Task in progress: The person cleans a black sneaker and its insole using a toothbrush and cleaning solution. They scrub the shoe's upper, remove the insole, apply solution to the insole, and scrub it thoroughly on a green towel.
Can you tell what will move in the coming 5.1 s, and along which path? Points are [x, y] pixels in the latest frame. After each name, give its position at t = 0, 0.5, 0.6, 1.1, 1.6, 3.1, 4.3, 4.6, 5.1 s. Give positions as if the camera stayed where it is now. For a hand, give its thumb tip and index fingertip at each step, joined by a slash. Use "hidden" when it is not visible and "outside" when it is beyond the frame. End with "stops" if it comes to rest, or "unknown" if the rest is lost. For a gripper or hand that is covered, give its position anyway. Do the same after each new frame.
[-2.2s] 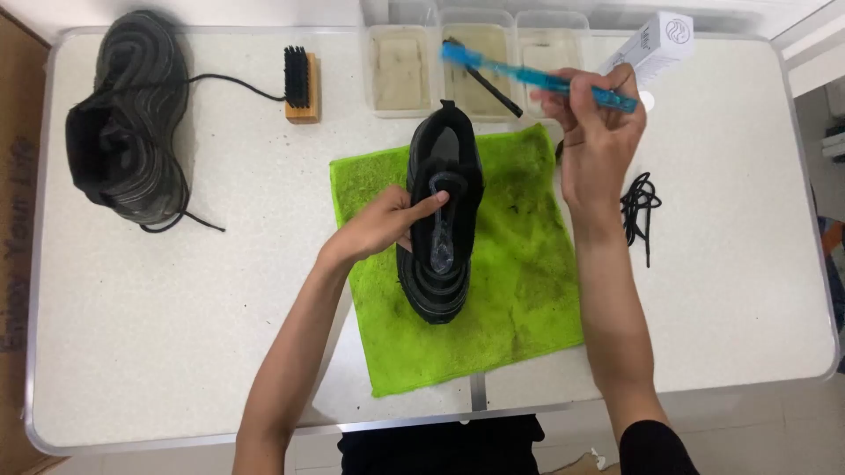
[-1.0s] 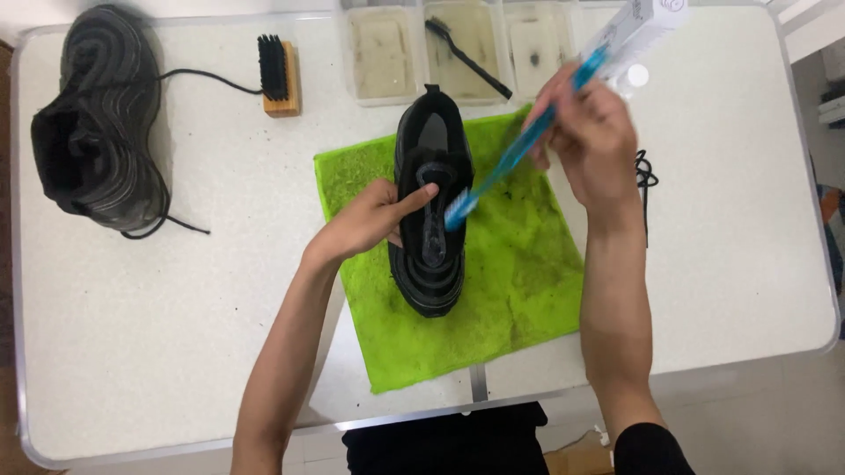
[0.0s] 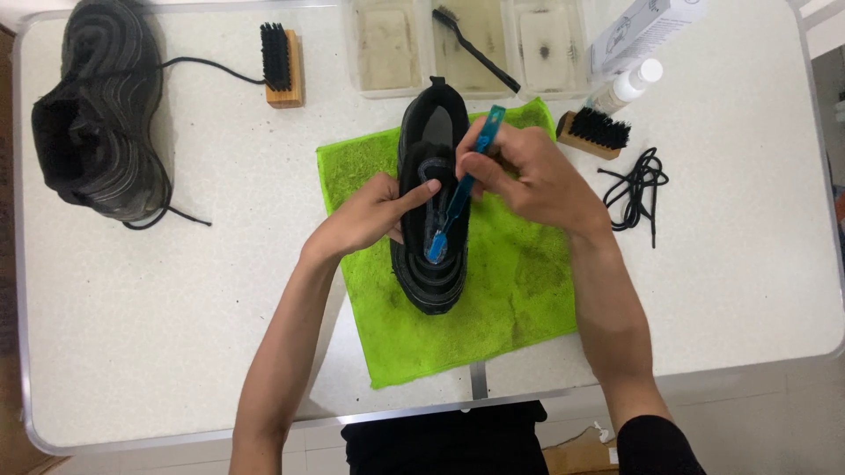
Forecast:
blue toothbrush: [466, 185] [461, 192] [470, 182] [460, 195] [467, 178] [475, 171] [500, 134] [497, 133] [509, 123]
left hand: [430, 187]/[419, 231] [428, 189]/[424, 229] [439, 187]/[434, 231] [436, 185]/[420, 235] [434, 186]/[420, 231] [434, 188]/[429, 232] [434, 178]/[417, 234] [431, 174]/[429, 233] [424, 171]/[430, 232]
right hand: [457, 162]/[451, 167] [454, 170]/[449, 179] [466, 150]/[456, 163] [449, 172]/[447, 184] [464, 147]/[455, 163] [484, 135]/[469, 151] [524, 95]/[503, 111] [521, 92]/[499, 111] [539, 83]/[518, 100]

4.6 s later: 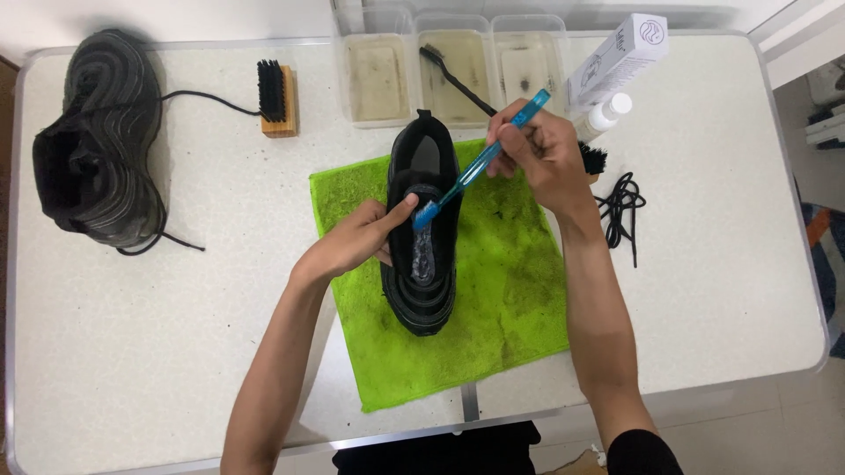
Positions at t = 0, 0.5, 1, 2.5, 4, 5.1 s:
blue toothbrush: [481, 161] [492, 152] [508, 144] [516, 132] [496, 148] [640, 185]
left hand: [420, 199]/[419, 255] [414, 196]/[420, 254] [416, 188]/[365, 225] [411, 186]/[364, 224] [397, 187]/[414, 233] [405, 179]/[383, 234]
right hand: [501, 124]/[482, 141] [518, 116]/[499, 130] [541, 104]/[524, 121] [551, 91]/[532, 113] [525, 103]/[504, 126] [673, 135]/[633, 167]

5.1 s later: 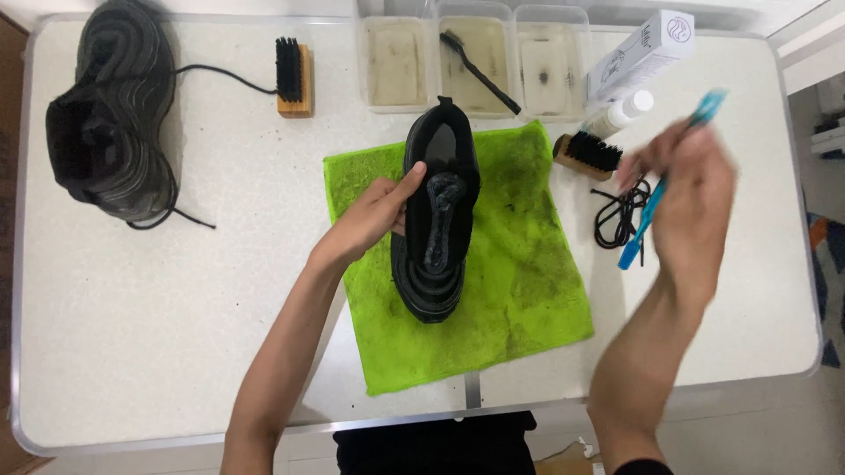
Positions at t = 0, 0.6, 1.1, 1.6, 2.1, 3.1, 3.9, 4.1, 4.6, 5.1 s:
blue toothbrush: [663, 185] [601, 295] [520, 203] [489, 201] [541, 197] [497, 219] [486, 237] [485, 242] [512, 273] [499, 245]
green towel: [456, 257] [454, 261] [422, 266] [422, 253] [428, 254] [421, 252] [418, 261] stops
left hand: [424, 169]/[399, 223] [425, 171]/[431, 225] [432, 181]/[426, 232] [432, 183]/[410, 240] [429, 182]/[403, 236] [438, 214]/[410, 255] [440, 194]/[403, 253] [436, 189]/[402, 246] [428, 184]/[401, 241] [439, 190]/[404, 248]
right hand: [702, 136]/[655, 167] [557, 326]/[553, 302] [459, 203]/[452, 188] [445, 204]/[450, 182] [488, 201]/[462, 197] [441, 234]/[446, 164] [422, 270]/[478, 167] [427, 269]/[474, 172] [460, 299]/[485, 308] [426, 272]/[485, 174]

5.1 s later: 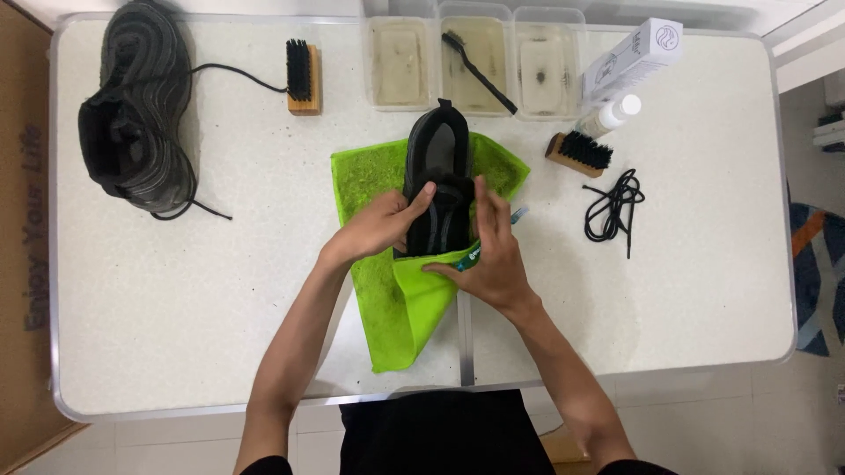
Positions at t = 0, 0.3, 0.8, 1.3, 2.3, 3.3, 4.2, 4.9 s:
blue toothbrush: [490, 239] [482, 257] [496, 239] [611, 275] [553, 167] [491, 202] stops
green towel: [417, 253] [417, 253] [419, 249] [449, 254] [455, 248] stops
left hand: [437, 188]/[404, 240] [437, 191]/[401, 240] [440, 204]/[401, 249] [429, 231]/[420, 220] [452, 198]/[442, 162] [452, 198]/[449, 157] [445, 226]/[453, 148] [442, 255]/[455, 154]
right hand: [424, 261]/[478, 175] [431, 260]/[474, 182] [440, 239]/[468, 171] [566, 310]/[554, 306] [547, 167]/[533, 145] [428, 224]/[457, 138] [451, 178]/[465, 172] [453, 177]/[466, 168]

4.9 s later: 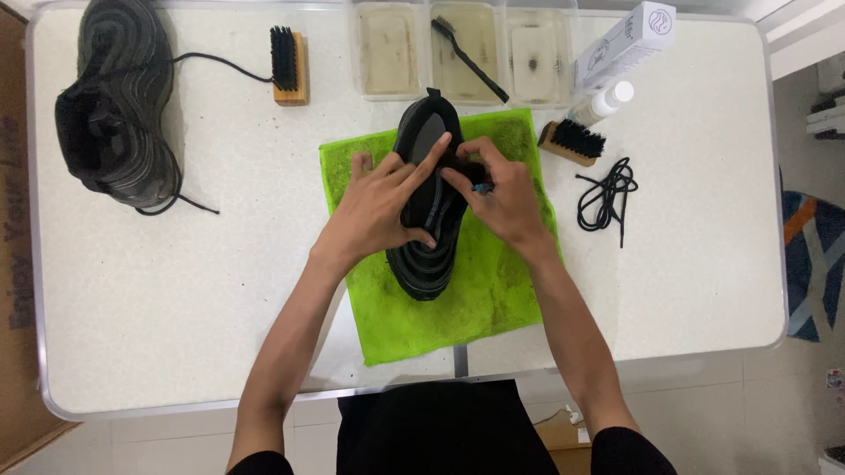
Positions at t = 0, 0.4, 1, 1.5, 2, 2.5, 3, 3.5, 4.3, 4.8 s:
blue toothbrush: [483, 189] [482, 190] [495, 191] [487, 191] [475, 221] [501, 210] [504, 188] [487, 223] [490, 197] [505, 166]
black sneaker without laces: [426, 198] [427, 198] [429, 198] [429, 197] [430, 199] [429, 198] [429, 198] [424, 198] [426, 199] [471, 221]
left hand: [434, 247]/[445, 145] [407, 250]/[438, 157] [406, 234]/[439, 135] [424, 231]/[443, 136] [451, 214]/[457, 164] [442, 178]/[456, 147] [448, 190]/[452, 134] [444, 178]/[441, 150] [410, 131]/[405, 114] [392, 163]/[370, 116]
right hand: [443, 168]/[456, 159] [426, 205]/[450, 155] [450, 199]/[451, 192] [440, 190]/[439, 162] [446, 232]/[469, 160] [444, 228]/[464, 189] [467, 193]/[469, 159] [465, 245]/[439, 232] [451, 197]/[464, 194] [469, 191]/[458, 175]

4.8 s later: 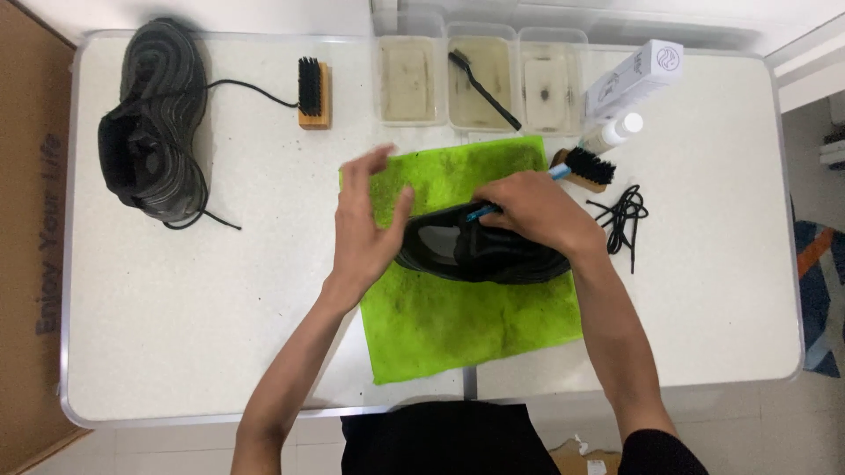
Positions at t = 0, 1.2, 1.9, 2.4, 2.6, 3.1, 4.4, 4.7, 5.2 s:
blue toothbrush: [518, 194] [500, 230] [534, 231] [543, 216] [562, 217] [553, 227] [591, 220] [643, 216] [589, 188]
black sneaker without laces: [483, 245] [491, 243] [488, 242] [504, 246] [506, 251] [502, 252] [549, 235] [571, 234] [510, 209]
gray insole: [441, 241] [441, 241] [458, 241] [478, 245] [482, 245] [485, 244] [456, 208] [455, 245] [393, 262]
left hand: [410, 189]/[390, 145] [421, 224]/[461, 197] [433, 221]/[468, 195] [465, 239]/[461, 233] [473, 229]/[465, 236] [459, 202]/[439, 237] [351, 131]/[373, 149] [400, 146]/[411, 171] [365, 133]/[372, 161]
right hand: [482, 217]/[472, 201] [464, 240]/[480, 251] [508, 235]/[490, 224] [506, 221]/[504, 198] [511, 241]/[508, 197] [513, 242]/[502, 209] [575, 217]/[568, 206] [614, 211]/[610, 212] [553, 184]/[554, 187]

